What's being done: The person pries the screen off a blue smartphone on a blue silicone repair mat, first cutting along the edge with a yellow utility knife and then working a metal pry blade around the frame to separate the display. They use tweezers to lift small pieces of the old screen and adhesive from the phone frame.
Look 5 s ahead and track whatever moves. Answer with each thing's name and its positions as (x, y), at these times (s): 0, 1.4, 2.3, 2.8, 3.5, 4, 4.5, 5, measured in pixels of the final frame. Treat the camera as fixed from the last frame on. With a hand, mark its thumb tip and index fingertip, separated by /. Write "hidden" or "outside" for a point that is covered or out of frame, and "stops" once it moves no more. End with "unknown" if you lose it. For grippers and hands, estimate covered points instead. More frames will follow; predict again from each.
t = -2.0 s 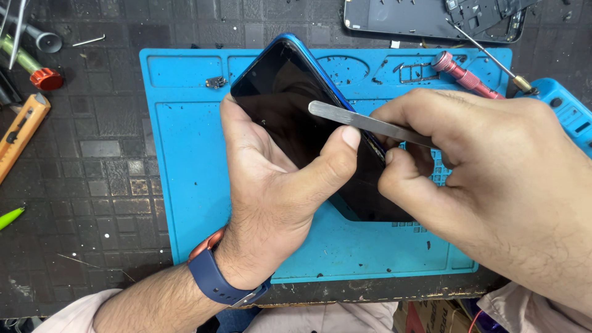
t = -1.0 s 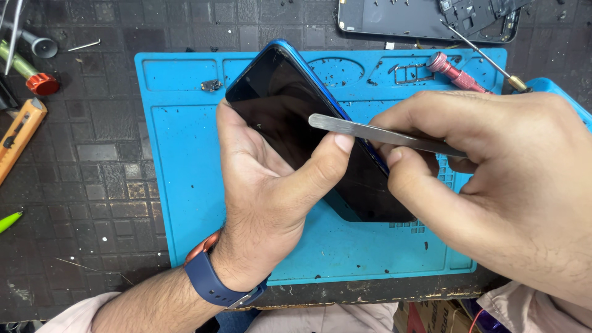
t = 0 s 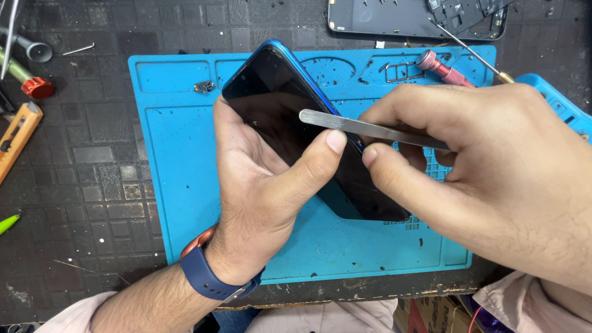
blue smartphone: (311, 131) (344, 176) (341, 179) (341, 176) (341, 173) (330, 168) (339, 165) (340, 163)
flat metal tweezers: (403, 137) (420, 175) (416, 198) (416, 200) (416, 195) (420, 182) (444, 177) (438, 191)
left hand: (337, 140)/(283, 89) (347, 188)/(336, 123) (347, 189)/(316, 95) (347, 186)/(314, 99) (351, 182)/(318, 93) (359, 168)/(311, 88) (375, 201)/(297, 72) (379, 202)/(309, 70)
right hand: (373, 156)/(367, 138) (389, 243)/(398, 179) (384, 241)/(397, 190) (388, 244)/(398, 190) (392, 226)/(397, 186) (395, 204)/(385, 183) (404, 197)/(397, 183) (402, 198)/(401, 182)

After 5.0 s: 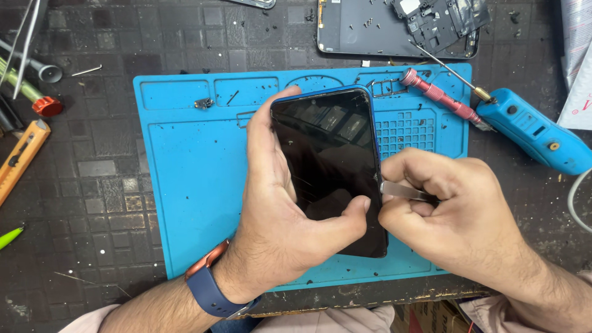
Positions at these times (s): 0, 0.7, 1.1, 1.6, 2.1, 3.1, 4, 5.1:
blue smartphone: (329, 170) (329, 170) (329, 170) (331, 171) (337, 179) (346, 190) (329, 186) (331, 192)
flat metal tweezers: (423, 196) (419, 194) (419, 194) (422, 198) (424, 206) (418, 292) (338, 281) (342, 264)
left hand: (366, 206)/(299, 87) (360, 203)/(296, 94) (361, 200)/(298, 99) (360, 203)/(300, 94) (356, 209)/(304, 94) (348, 222)/(352, 205) (313, 241)/(307, 239) (316, 240)/(338, 211)
right hand: (390, 203)/(388, 189) (393, 201)/(387, 191) (393, 203)/(388, 195) (397, 211)/(390, 198) (385, 227)/(389, 201) (397, 206)/(395, 203) (358, 246)/(361, 244) (363, 243)/(353, 234)

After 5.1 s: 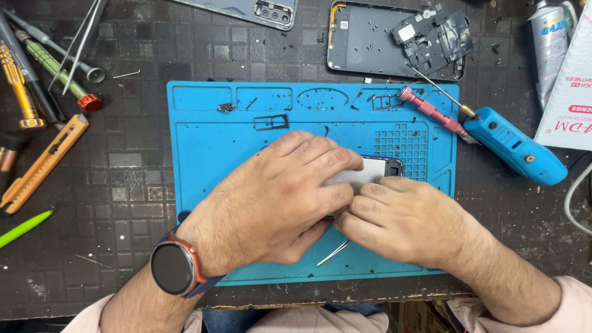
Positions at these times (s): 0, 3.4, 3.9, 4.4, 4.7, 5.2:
flat metal tweezers: (340, 248) hidden hidden (439, 150) hidden hidden
black and orange screen protector sheet: hidden (303, 72) (276, 79) (375, 192) (356, 220) (345, 180)
yellow utility knife: hidden hidden (489, 157) (489, 199) (385, 176) (420, 114)
left hand: (319, 221)/(339, 195) (291, 72)/(285, 37) (311, 114)/(307, 93) (321, 125)/(258, 63) (365, 186)/(363, 156) (327, 131)/(322, 102)
right hand: (359, 231)/(350, 221) (564, 74)/(581, 64) (408, 155)/(442, 130) (430, 176)/(428, 169) (393, 183)/(395, 179) (422, 157)/(432, 102)

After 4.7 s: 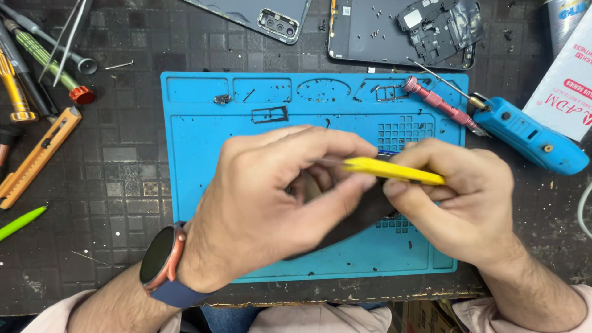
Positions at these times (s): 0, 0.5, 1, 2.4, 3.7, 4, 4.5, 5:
black and orange screen protector sheet: (356, 217) (344, 175) (360, 166) (358, 167) (356, 162) (354, 164) (352, 160) (348, 160)
yellow utility knife: (388, 170) (427, 101) (463, 123) (388, 177) (378, 176) (376, 178) (370, 178) (367, 178)
left hand: (366, 181)/(364, 148) (326, 122)/(321, 90) (327, 123)/(317, 107) (321, 121)/(311, 117) (317, 114)/(305, 103) (318, 116)/(306, 105) (317, 115)/(308, 101) (312, 110)/(304, 99)
right hand: (398, 178)/(399, 174) (429, 149)/(441, 89) (394, 201)/(403, 156) (375, 157)/(379, 151) (365, 156)/(373, 147) (363, 158)/(371, 150) (357, 161)/(365, 151) (355, 159)/(359, 148)

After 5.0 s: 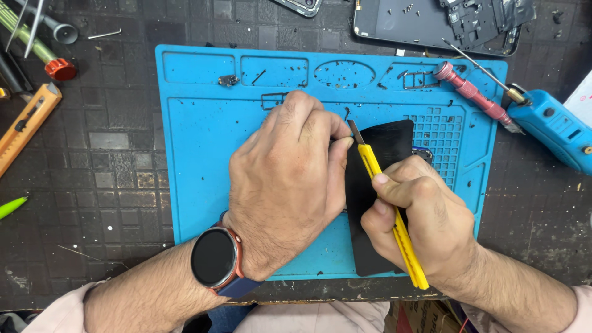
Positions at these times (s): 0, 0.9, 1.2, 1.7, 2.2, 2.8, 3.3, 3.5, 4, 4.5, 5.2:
black and orange screen protector sheet: (379, 198) (378, 193) (382, 192) (383, 190) (381, 190) (379, 191) (381, 190) (377, 191) (375, 192) (390, 202) (442, 221)
yellow utility knife: (391, 210) (390, 204) (396, 205) (401, 204) (401, 204) (404, 205) (399, 200) (395, 204) (389, 199) (409, 211) (546, 173)
left hand: (345, 145)/(339, 138) (342, 141)/(331, 131) (346, 140)/(332, 130) (349, 137)/(335, 126) (347, 137)/(334, 126) (349, 138)/(335, 128) (348, 137)/(337, 126) (344, 137)/(333, 129) (343, 137)/(330, 127) (357, 142)/(337, 138) (412, 185)/(404, 179)
right hand: (379, 187)/(387, 183) (374, 184)/(390, 178) (380, 184)/(396, 177) (389, 181)/(401, 173) (389, 181)/(402, 172) (392, 180)/(407, 170) (387, 177)/(400, 170) (383, 180)/(392, 178) (374, 180)/(388, 173) (394, 191)/(408, 182) (465, 190)/(530, 183)

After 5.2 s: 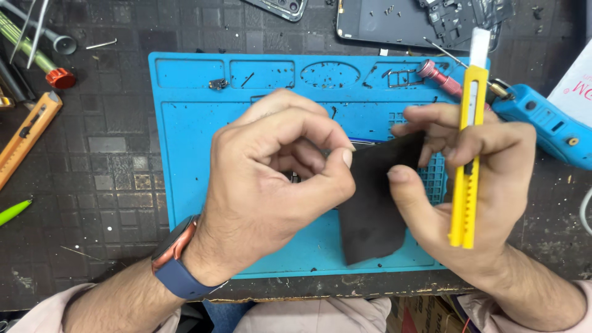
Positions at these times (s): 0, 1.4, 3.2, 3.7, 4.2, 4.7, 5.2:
yellow utility knife: (469, 148) hidden (524, 16) stops
white box with red lettering: (574, 93) (574, 93) (574, 93) (574, 93) (574, 93) (574, 93) (585, 68)
left hand: (343, 163)/(335, 157) (216, 132)/(228, 139) (366, 285)/(378, 272) (348, 272)/(336, 270) (336, 266)/(323, 263) (334, 265)/(318, 262) (339, 260)/(329, 255)
right hand: (401, 169)/(455, 158) outside outside (509, 117)/(512, 91) (473, 113)/(479, 102) (503, 126)/(509, 98) (526, 139)/(558, 98)

